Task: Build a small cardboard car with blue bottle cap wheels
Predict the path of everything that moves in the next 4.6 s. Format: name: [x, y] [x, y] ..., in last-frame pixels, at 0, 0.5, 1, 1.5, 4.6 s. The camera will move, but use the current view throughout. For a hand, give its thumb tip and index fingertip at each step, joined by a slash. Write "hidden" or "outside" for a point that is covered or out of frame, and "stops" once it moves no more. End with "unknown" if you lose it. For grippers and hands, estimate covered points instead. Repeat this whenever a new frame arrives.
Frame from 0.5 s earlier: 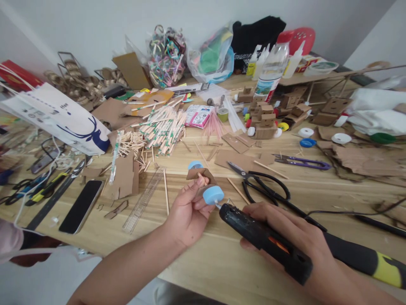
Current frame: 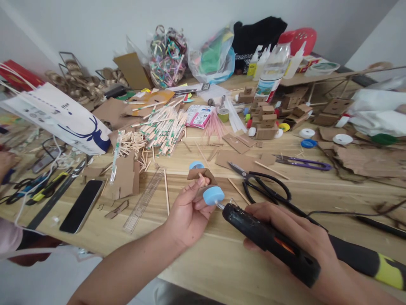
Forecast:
cardboard car frame with axle and blue wheel: [204, 180] [203, 180] [204, 180] [204, 180] [203, 188]
light blue bottle cap: [214, 196] [214, 196] [215, 196] [215, 196] [213, 207]
left hand: [212, 170]/[203, 182] [212, 171]/[203, 181] [212, 173]/[201, 182] [213, 174]/[202, 181] [200, 183]/[202, 192]

